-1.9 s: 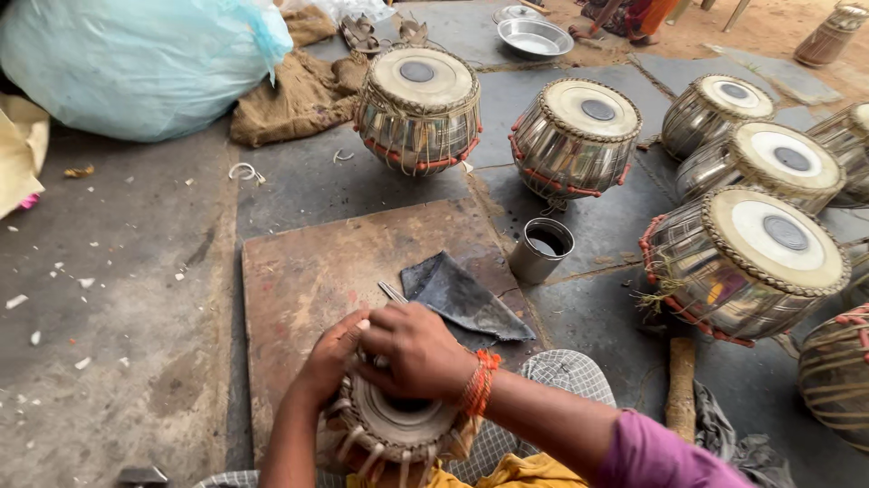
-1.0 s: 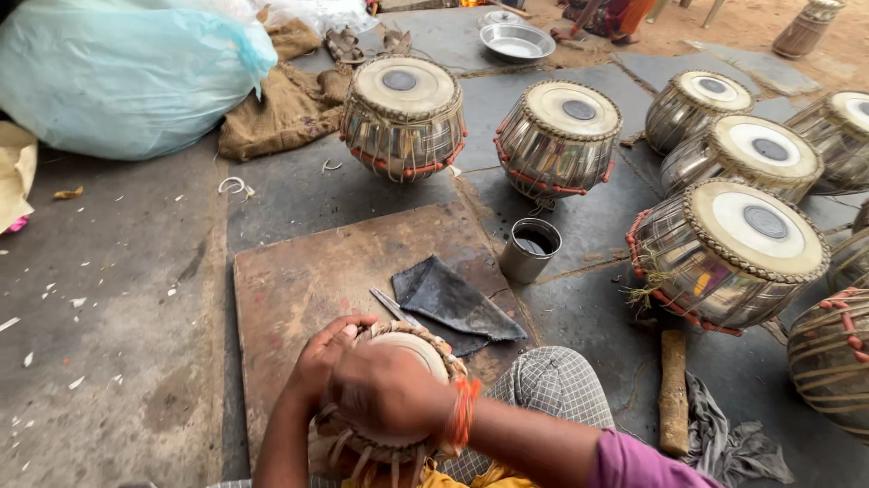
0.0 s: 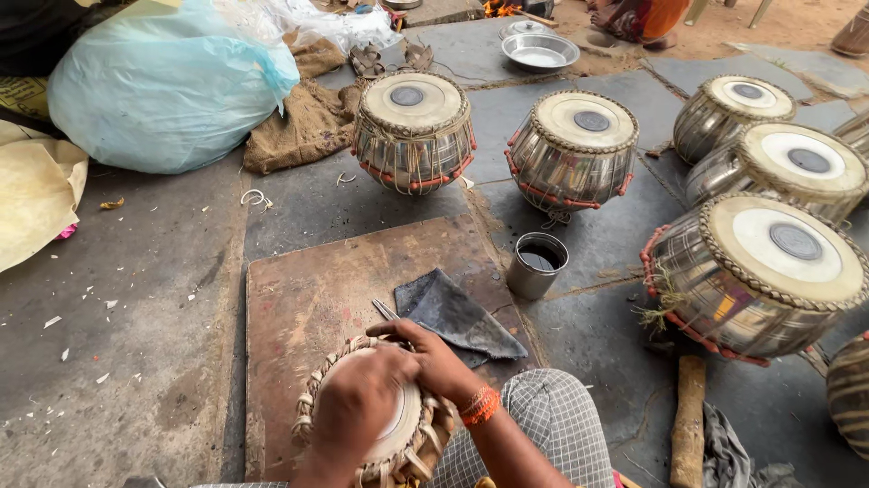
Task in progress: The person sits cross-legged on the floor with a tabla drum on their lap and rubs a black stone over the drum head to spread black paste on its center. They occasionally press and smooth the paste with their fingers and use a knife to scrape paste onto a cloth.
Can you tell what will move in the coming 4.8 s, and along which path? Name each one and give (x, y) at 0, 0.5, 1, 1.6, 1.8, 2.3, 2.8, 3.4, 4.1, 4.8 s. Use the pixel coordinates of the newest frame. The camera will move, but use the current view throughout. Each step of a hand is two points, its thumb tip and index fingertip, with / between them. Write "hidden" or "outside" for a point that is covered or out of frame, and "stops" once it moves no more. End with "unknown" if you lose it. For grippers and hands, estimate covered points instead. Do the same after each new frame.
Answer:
small tabla drum with leather straps: (373, 411) (370, 429) (366, 417) (373, 423) (366, 423) (370, 421) (365, 414) stops
left hand: (408, 368)/(397, 358) (397, 364)/(385, 371) (434, 424)/(411, 427) (423, 398)/(403, 395) (410, 384)/(394, 385) (401, 365)/(388, 368) (402, 382)/(384, 390) (392, 368)/(386, 365) (399, 387)/(394, 392) (414, 388)/(397, 384)

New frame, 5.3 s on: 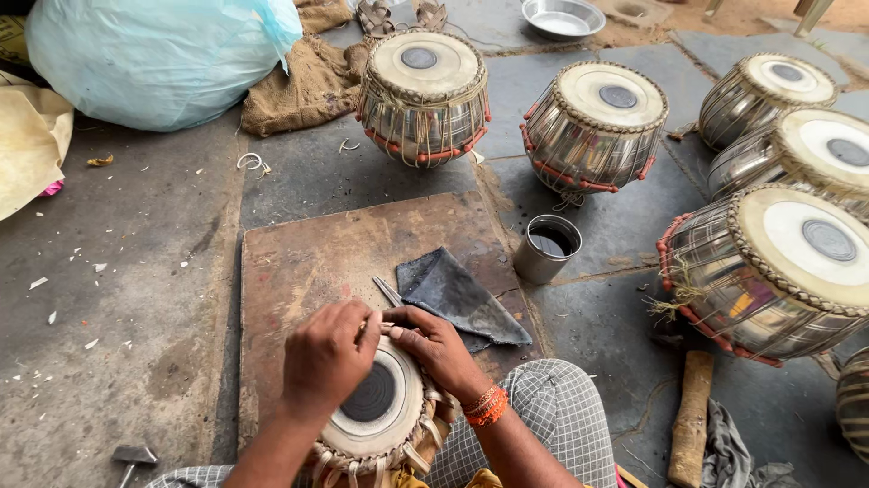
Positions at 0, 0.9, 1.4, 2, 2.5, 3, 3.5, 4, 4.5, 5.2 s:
left hand: (389, 341)/(379, 346) (417, 368)/(399, 373) (390, 323)/(379, 324) (384, 336)/(375, 332) (396, 330)/(387, 325) (406, 355)/(393, 355) (414, 336)/(401, 353) (411, 364)/(402, 368) (400, 328)/(390, 331) (407, 337)/(399, 348)

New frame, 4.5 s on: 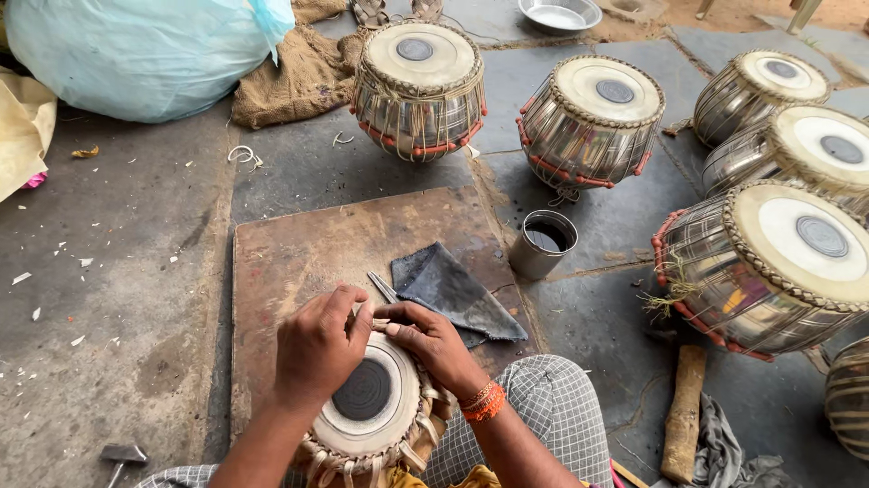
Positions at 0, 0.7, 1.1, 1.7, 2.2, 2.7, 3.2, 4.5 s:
small tabla drum with leather straps: (367, 400) (370, 400) (363, 394) (369, 400) (371, 390) (363, 387) (367, 400) (398, 376)
left hand: (395, 323)/(384, 327) (402, 333)/(394, 343) (447, 356)/(438, 365) (396, 363)/(390, 370) (383, 347)/(379, 351) (394, 379)/(392, 378) (382, 339)/(377, 322) (371, 314)/(394, 317)
right hand: (390, 327)/(376, 313) (405, 324)/(391, 313) (410, 321)/(399, 325) (405, 318)/(394, 322) (403, 315)/(393, 320) (400, 318)/(391, 322) (400, 316)/(391, 320) (348, 416)/(340, 398)

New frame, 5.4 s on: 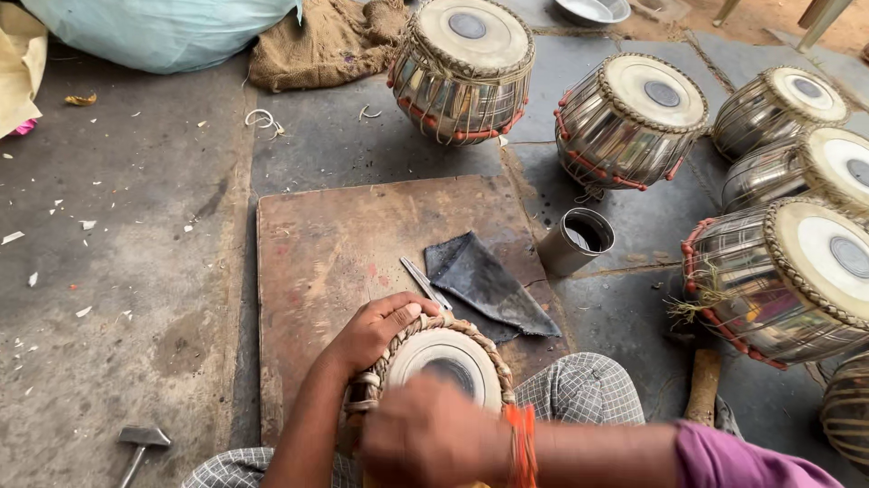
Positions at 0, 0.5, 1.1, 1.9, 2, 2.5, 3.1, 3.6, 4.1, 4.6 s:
small tabla drum with leather straps: (434, 384) (438, 409) (434, 407) (424, 382) (419, 397) (416, 374) (427, 396) stops
black polishing stone: hidden (405, 338) hidden hidden hidden hidden (491, 326) hidden hidden hidden
left hand: (414, 311)/(431, 312) (413, 313)/(429, 314) (409, 315)/(427, 311) (403, 304)/(420, 309) (398, 311)/(412, 310) (391, 296)/(411, 300) outside/(410, 428) outside/(406, 486) (405, 411)/(369, 343) outside/(461, 445)
right hand: (380, 442)/(385, 427) (389, 396)/(385, 386) (401, 380)/(405, 370) outside/(381, 470) (370, 351)/(389, 337) (391, 453)/(386, 435) (471, 336)/(472, 328) (477, 376)/(481, 359) (482, 376)/(469, 357) (472, 357)/(472, 342)

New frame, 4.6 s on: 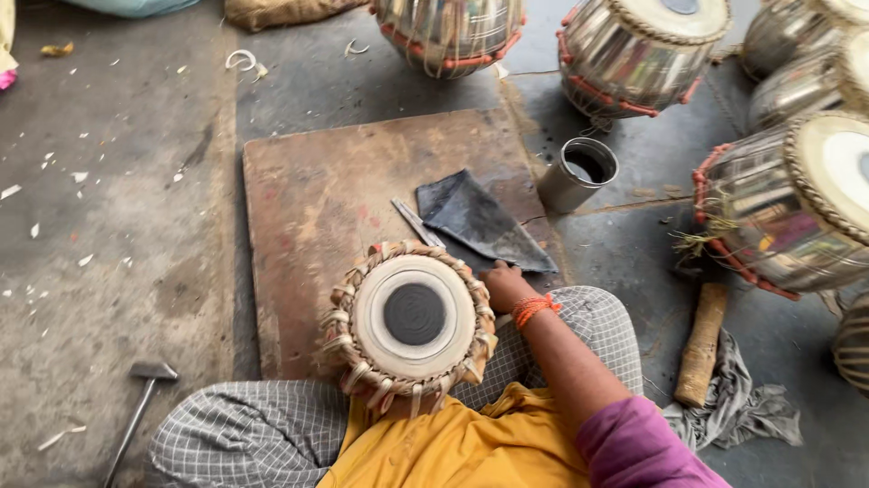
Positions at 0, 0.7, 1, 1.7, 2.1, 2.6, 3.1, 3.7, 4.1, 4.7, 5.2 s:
small tabla drum with leather straps: (411, 323) (411, 323) (411, 323) (418, 341) (412, 340) (411, 336) (410, 346) (411, 344) stops
black polishing stone: hidden (499, 271) hidden hidden hidden hidden (501, 298) stops
left hand: (447, 424)/(446, 372) (437, 418)/(441, 379) (379, 263)/(377, 228) (389, 283)/(400, 266) (388, 275)/(392, 260) (372, 278)/(368, 268) (362, 292)/(364, 283) (361, 292)/(363, 283) (363, 290)/(365, 278) stops
right hand: (473, 299)/(473, 285) (496, 284)/(495, 266) (487, 387)/(489, 302) (471, 423)/(450, 356) (432, 421)/(422, 335) (452, 414)/(426, 318) (486, 273)/(495, 261) (507, 262)/(512, 231) (493, 289)/(489, 248) (491, 276)/(488, 254) (490, 272)/(497, 252)

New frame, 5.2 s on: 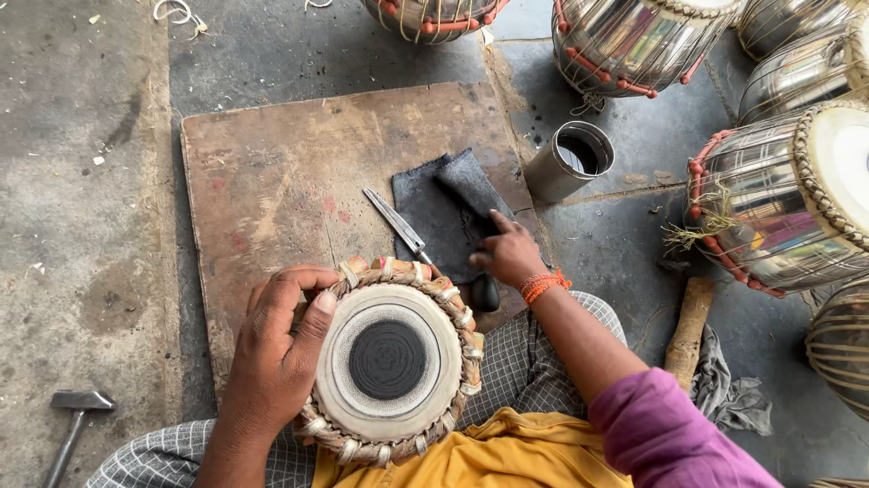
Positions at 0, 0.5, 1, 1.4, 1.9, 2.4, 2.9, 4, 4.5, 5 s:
small tabla drum with leather straps: (388, 359) (385, 362) (387, 357) (389, 358) (387, 356) (397, 343) (408, 349) (405, 342) (404, 351) (403, 360)
left hand: (329, 297)/(331, 280) (325, 300)/(328, 282) (327, 296)/(329, 277) (327, 295)/(330, 278) (327, 292)/(328, 276) (411, 244)/(419, 245) (420, 253)/(424, 252) (407, 247)/(412, 245) (410, 249)/(415, 244) (406, 258)/(405, 262)
right hand: (470, 259)/(477, 236) (475, 253)/(471, 219) (484, 250)/(474, 223) (500, 219)/(490, 206) (480, 259)/(481, 198) (502, 330)/(489, 265) (426, 433)/(406, 350) (422, 411)/(401, 332) (438, 433)/(406, 352) (423, 439)/(397, 356)

